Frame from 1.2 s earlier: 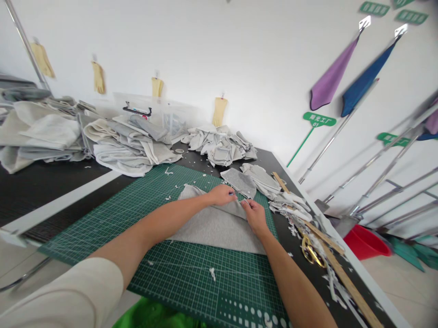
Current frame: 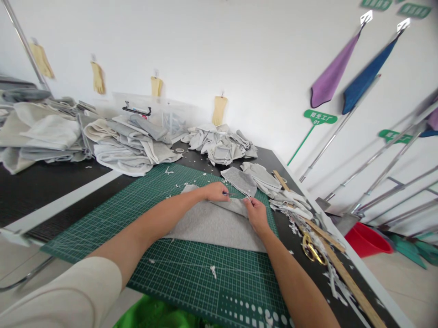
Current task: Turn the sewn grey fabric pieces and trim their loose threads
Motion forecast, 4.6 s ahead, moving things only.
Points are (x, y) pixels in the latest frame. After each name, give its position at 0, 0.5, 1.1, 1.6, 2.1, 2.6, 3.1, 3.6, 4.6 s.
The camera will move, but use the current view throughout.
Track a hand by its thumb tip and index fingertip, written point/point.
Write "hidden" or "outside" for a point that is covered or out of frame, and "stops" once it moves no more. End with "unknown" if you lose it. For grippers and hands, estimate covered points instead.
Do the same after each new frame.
small blue thread snips: (228, 195) (221, 183) hidden hidden hidden (212, 187) stops
left hand: (230, 198)/(225, 199) (222, 187)/(216, 183) (225, 185)/(224, 184) (237, 191)/(241, 193) (235, 194)/(239, 191) (230, 194)/(236, 191) (229, 194)/(234, 189) (229, 201)/(236, 181) (231, 199)/(238, 195)

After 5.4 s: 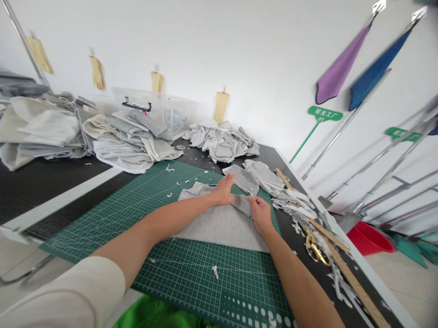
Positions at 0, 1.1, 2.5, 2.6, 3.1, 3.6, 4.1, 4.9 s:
sewn grey fabric piece: (220, 221) (218, 219) (217, 218) (217, 218) (217, 218) (219, 217) (220, 215) (217, 213)
left hand: (232, 196)/(237, 178) (206, 192)/(204, 181) unknown
right hand: (251, 197)/(247, 201) (252, 197)/(248, 201) (219, 220)/(223, 201) (218, 223)/(222, 204) (217, 225)/(222, 206) (203, 250)/(203, 221) (208, 235)/(202, 230) (206, 240)/(207, 230)

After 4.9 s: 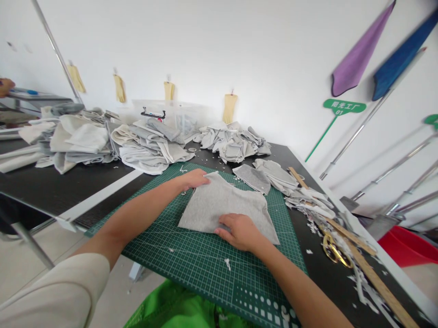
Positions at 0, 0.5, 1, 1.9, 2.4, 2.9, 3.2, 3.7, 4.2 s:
sewn grey fabric piece: (227, 208) (240, 209) (242, 214) (246, 217) (251, 215) stops
small blue thread snips: (223, 182) (223, 182) (223, 182) (223, 182) (223, 182) (223, 182) (223, 182) (233, 186) (228, 183)
left hand: (211, 183)/(210, 185) (238, 179)/(237, 173) (245, 187)/(246, 183) (259, 195)/(254, 183) (247, 221)/(252, 204) (248, 241)/(246, 233) (251, 247)/(249, 234) (234, 190)/(230, 181) (226, 185)/(221, 183)
right hand: (218, 231)/(218, 224) (228, 210)/(246, 190) (248, 192)/(242, 198) (252, 201)/(251, 205) (260, 199)/(256, 203) (263, 205)/(261, 210) (271, 202)/(274, 201) (235, 244)/(238, 226) (240, 237)/(234, 226)

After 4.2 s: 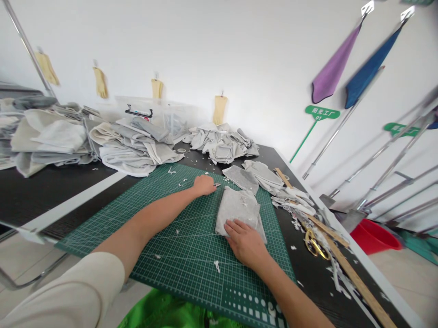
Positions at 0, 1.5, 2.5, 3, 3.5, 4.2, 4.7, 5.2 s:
small blue thread snips: (217, 185) (238, 212) (247, 214) (239, 203) (234, 191) (232, 185) (235, 196) (233, 195)
left hand: (216, 186)/(211, 185) (238, 215)/(239, 212) (248, 216)/(250, 213) (241, 205)/(243, 205) (236, 196)/(238, 198) (234, 190)/(237, 191) (236, 201)/(239, 202) (235, 200)/(238, 200)
right hand: (229, 238)/(224, 227) (240, 239)/(235, 229) (240, 240)/(235, 230) (241, 240)/(235, 230) (240, 240)/(235, 230) (240, 240)/(235, 230) (250, 225)/(252, 217) (247, 222)/(247, 222)

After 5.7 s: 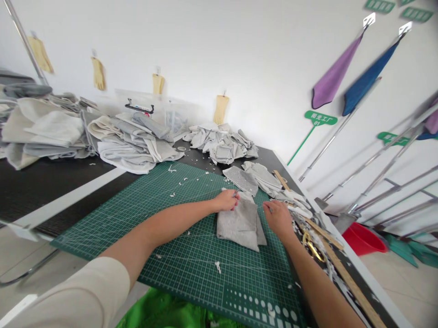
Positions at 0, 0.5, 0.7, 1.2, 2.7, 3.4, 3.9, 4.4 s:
sewn grey fabric piece: (241, 220) (241, 220) (241, 220) (241, 220) (241, 220) (241, 220) (240, 210) (241, 208)
small blue thread snips: (237, 195) (235, 194) (235, 193) (232, 189) hidden (231, 184) (207, 192) (207, 192)
left hand: (237, 200)/(240, 200) (235, 200)/(239, 200) (234, 200)/(239, 200) (232, 192)/(235, 192) (217, 191)/(214, 186) (226, 191)/(230, 183) (229, 199)/(235, 197) (229, 199)/(236, 197)
right hand: (264, 205)/(262, 206) (264, 212)/(261, 202) (252, 228)/(248, 217) (244, 211)/(249, 197) (231, 213)/(233, 206) (242, 205)/(244, 199) (239, 232)/(226, 226) (233, 226)/(225, 221)

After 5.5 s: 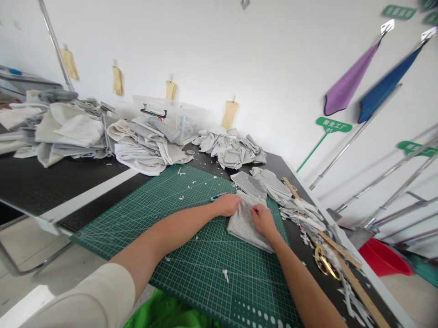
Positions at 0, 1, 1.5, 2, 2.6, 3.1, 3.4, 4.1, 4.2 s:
sewn grey fabric piece: (250, 222) (250, 222) (249, 221) (250, 223) (254, 227) (257, 226) (259, 216) (255, 212) (258, 211)
left hand: (239, 205)/(244, 203) (239, 205)/(243, 203) (239, 205)/(243, 202) (241, 204)/(242, 200) (243, 204)/(240, 203) (255, 209)/(262, 201) (262, 204)/(265, 201) (253, 197)/(256, 191) (253, 199)/(256, 193)
right hand: (252, 209)/(251, 212) (244, 230)/(239, 227) (246, 224)/(247, 229) (266, 210)/(266, 202) (267, 211)/(265, 214) (273, 207)/(278, 203) (274, 214)/(269, 203) (268, 214)/(264, 205) (269, 213)/(266, 203)

